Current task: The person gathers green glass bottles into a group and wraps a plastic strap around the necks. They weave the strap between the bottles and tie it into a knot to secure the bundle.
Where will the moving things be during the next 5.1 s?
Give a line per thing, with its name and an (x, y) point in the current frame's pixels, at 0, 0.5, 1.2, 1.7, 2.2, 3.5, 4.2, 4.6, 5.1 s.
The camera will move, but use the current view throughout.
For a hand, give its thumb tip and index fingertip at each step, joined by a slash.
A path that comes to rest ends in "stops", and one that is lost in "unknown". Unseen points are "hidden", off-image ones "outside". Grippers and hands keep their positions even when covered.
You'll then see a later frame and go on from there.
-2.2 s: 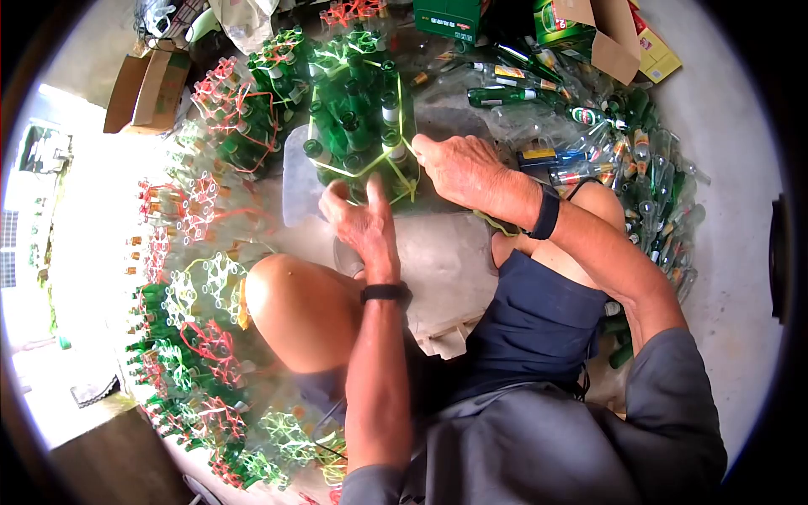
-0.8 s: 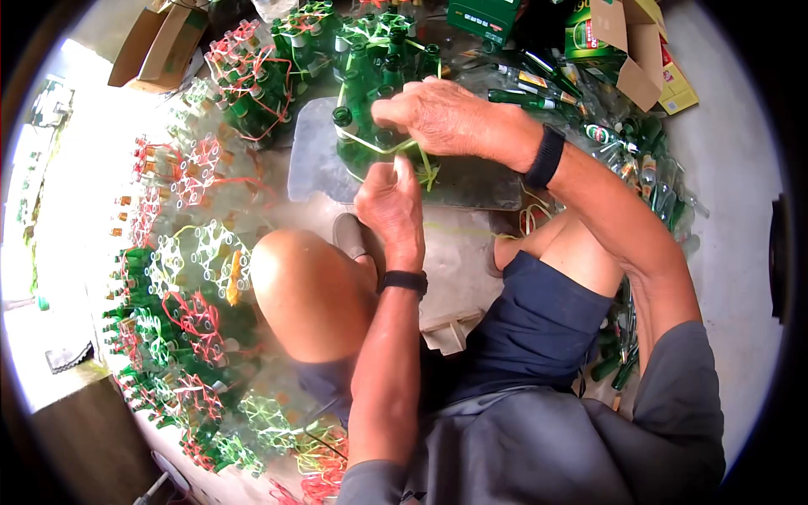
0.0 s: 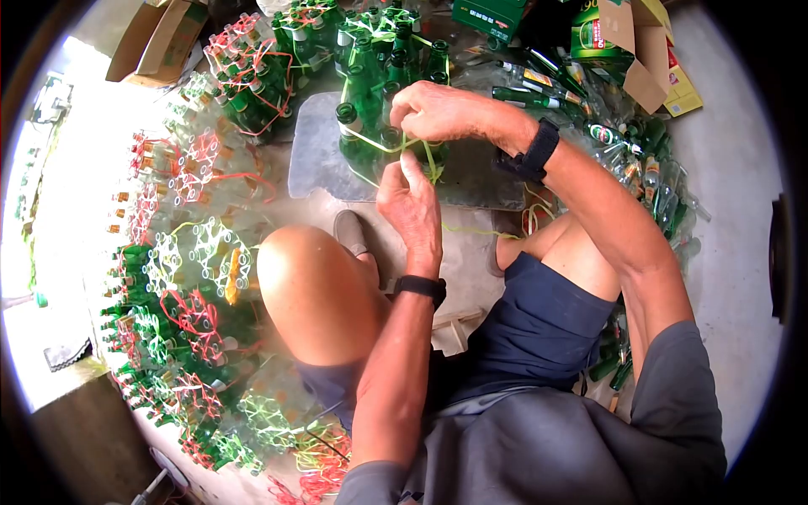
bundle of green glass bottles: (389, 107) (389, 107) (389, 107) (389, 114) (390, 117) (393, 114) (406, 116) stops
light green plastic strap: (407, 144) (416, 135) (416, 127) (415, 136) (408, 144) (402, 143) (401, 122) (401, 123) (394, 131)
left hand: (407, 150)/(418, 169) (414, 140)/(435, 149) (419, 135)/(437, 146) (419, 149)/(437, 160) (410, 165)/(425, 167) (402, 160)/(403, 168) (380, 94)/(369, 100) (368, 110)/(357, 118) (364, 126)/(356, 128)
right hand: (416, 124)/(402, 124) (413, 99)/(410, 85) (409, 87)/(389, 67) (396, 94)/(378, 84) (402, 102)/(373, 76) (419, 123)/(383, 85) stops

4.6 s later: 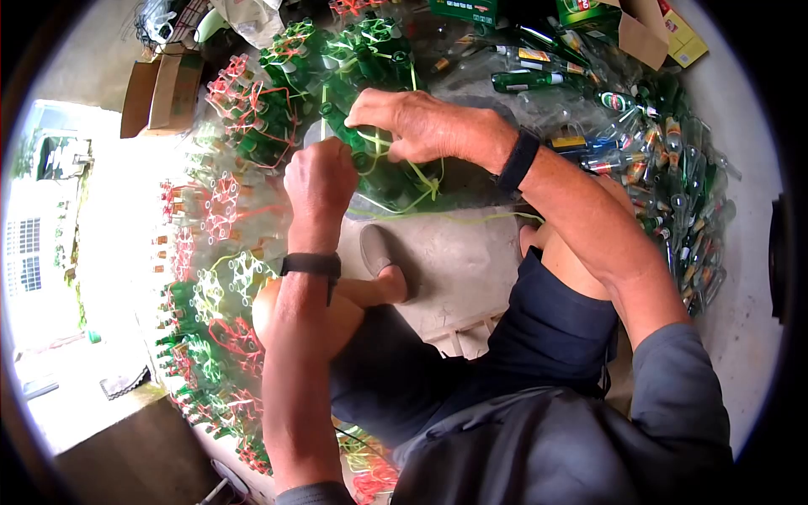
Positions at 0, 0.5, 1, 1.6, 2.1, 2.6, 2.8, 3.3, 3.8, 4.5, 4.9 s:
bundle of green glass bottles: (381, 139) (377, 141) (376, 140) (370, 140) (371, 138) (366, 141) (362, 145) stops
light green plastic strap: (376, 149) (371, 159) (369, 166) (368, 173) (369, 173) (365, 173) (365, 172) (362, 168) (362, 165) (363, 151) (361, 154)
left hand: (344, 144)/(337, 152) (344, 159)/(339, 161) (347, 169)/(353, 176) (352, 173)/(354, 172) (358, 176)/(360, 174) (356, 175)/(360, 175) (356, 172)/(361, 171) (358, 163)/(364, 172) (358, 164)/(366, 177) (354, 161)/(365, 165) (353, 161)/(367, 166)
right hand: (392, 140)/(352, 122) (394, 146)/(351, 121) (394, 142)/(351, 119) (391, 141)/(346, 116) (390, 134)/(346, 114) (393, 145)/(350, 118) (376, 128)/(344, 125) (378, 151)/(355, 165) (372, 135)/(367, 140) (369, 104)/(375, 97) (358, 98)/(362, 95)

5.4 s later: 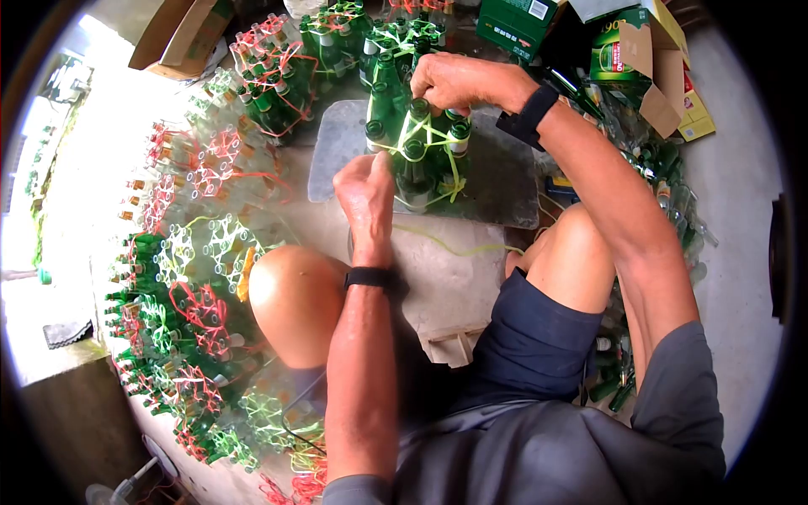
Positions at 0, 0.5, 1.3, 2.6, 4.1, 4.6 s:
bundle of green glass bottles: (417, 126) (416, 126) (417, 127) (420, 123) (445, 129) (452, 130)
light green plastic strap: (401, 143) (396, 146) (391, 146) (388, 141) (442, 151) (449, 155)
left hand: (383, 152)/(387, 160) (375, 146)/(376, 155) (372, 143)/(369, 149) (367, 109)/(365, 108) (446, 152)/(444, 152) (455, 158)/(453, 156)
right hand: (442, 95)/(435, 102) (420, 115)/(412, 97) (405, 159)/(409, 108) (413, 148)/(412, 108) (507, 107)/(489, 87) (515, 89)/(492, 71)

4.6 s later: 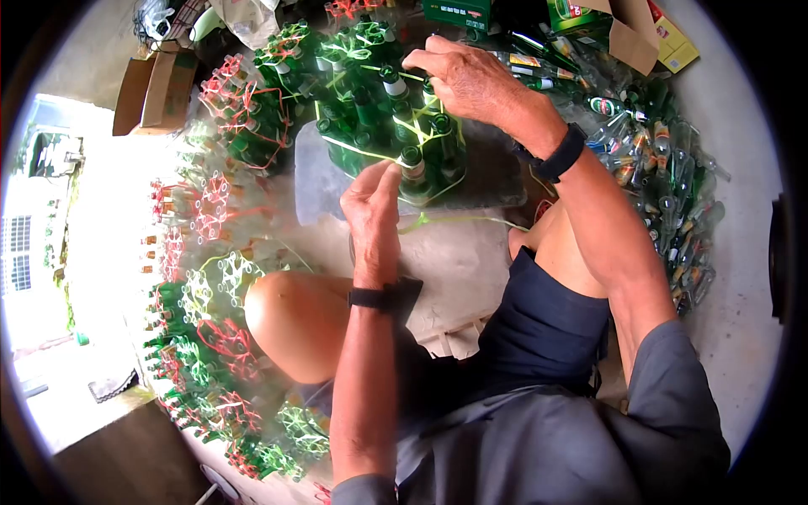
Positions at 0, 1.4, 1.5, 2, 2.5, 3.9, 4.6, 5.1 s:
light green plastic strap: (393, 160) (387, 154) (386, 154) (393, 148) (402, 135) (388, 151) (377, 153) (378, 142)
left hand: (397, 162)/(399, 159) (388, 152)/(391, 165) (388, 151)/(392, 165) (389, 148)/(403, 160) (392, 148)/(409, 159) (374, 152)/(385, 153) (365, 158)/(371, 162) (360, 113)/(359, 112)
right hand: (444, 72)/(414, 62) (425, 142)/(406, 150) (418, 138)/(399, 144) (413, 120)/(411, 114) (420, 95)/(418, 91) (388, 158)/(394, 105) (394, 138)/(395, 113) (393, 143)/(396, 114)

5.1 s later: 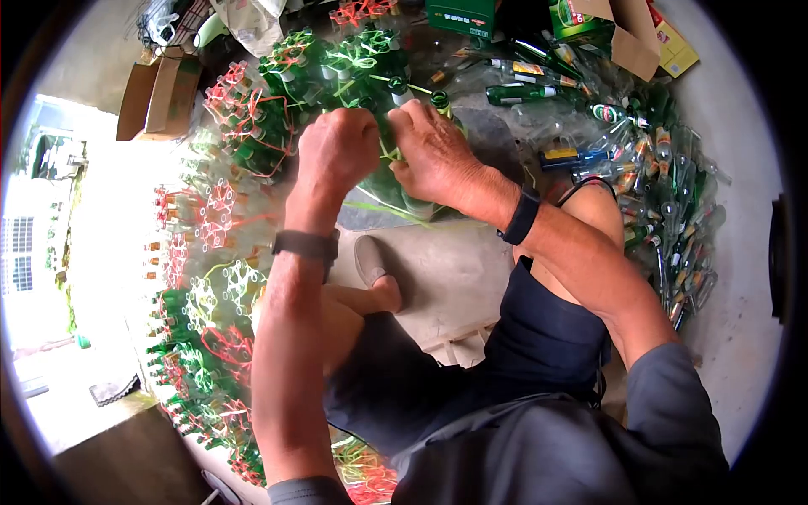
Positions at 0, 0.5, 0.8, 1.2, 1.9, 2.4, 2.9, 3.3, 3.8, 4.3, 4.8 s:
light green plastic strap: (386, 153) (387, 155) (385, 157) (385, 160) (391, 159) (407, 162) (404, 167) (398, 171) (391, 174) (394, 172) (395, 158)
left hand: (369, 124)/(368, 123) (359, 136)/(356, 132) (347, 147)/(348, 152) (353, 150)/(348, 149) (363, 160)/(366, 172) (406, 170)/(408, 163) (405, 174)/(409, 167) (401, 178)/(406, 189) (395, 177)/(407, 185) (397, 177)/(409, 186) (399, 168)/(420, 183)
right hand: (401, 154)/(404, 126) (406, 156)/(405, 127) (405, 155)/(404, 125) (417, 175)/(428, 151) (426, 167)/(436, 156) (459, 133)/(453, 115) (438, 124)/(413, 125) (411, 152)/(394, 165) (421, 148)/(398, 179) (416, 147)/(405, 148) (398, 117)/(394, 112)

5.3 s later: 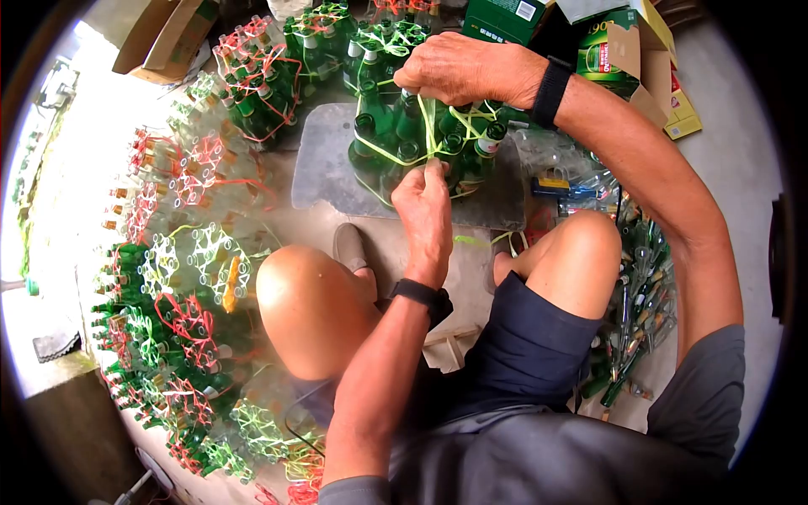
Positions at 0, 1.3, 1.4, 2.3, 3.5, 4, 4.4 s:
light green plastic strap: (431, 141) (427, 144) (428, 144) (424, 150) (419, 155) (420, 156) (420, 147)
left hand: (435, 156)/(451, 171) (434, 159)/(449, 173) (433, 160)/(448, 173) (429, 168)/(441, 173) (414, 171)/(418, 171) (415, 176)/(417, 183) (409, 146)/(404, 149)
right hand: (423, 86)/(426, 77) (404, 91)/(405, 91) (410, 85)/(397, 94) (421, 88)/(410, 91) (437, 136)/(418, 99) stops

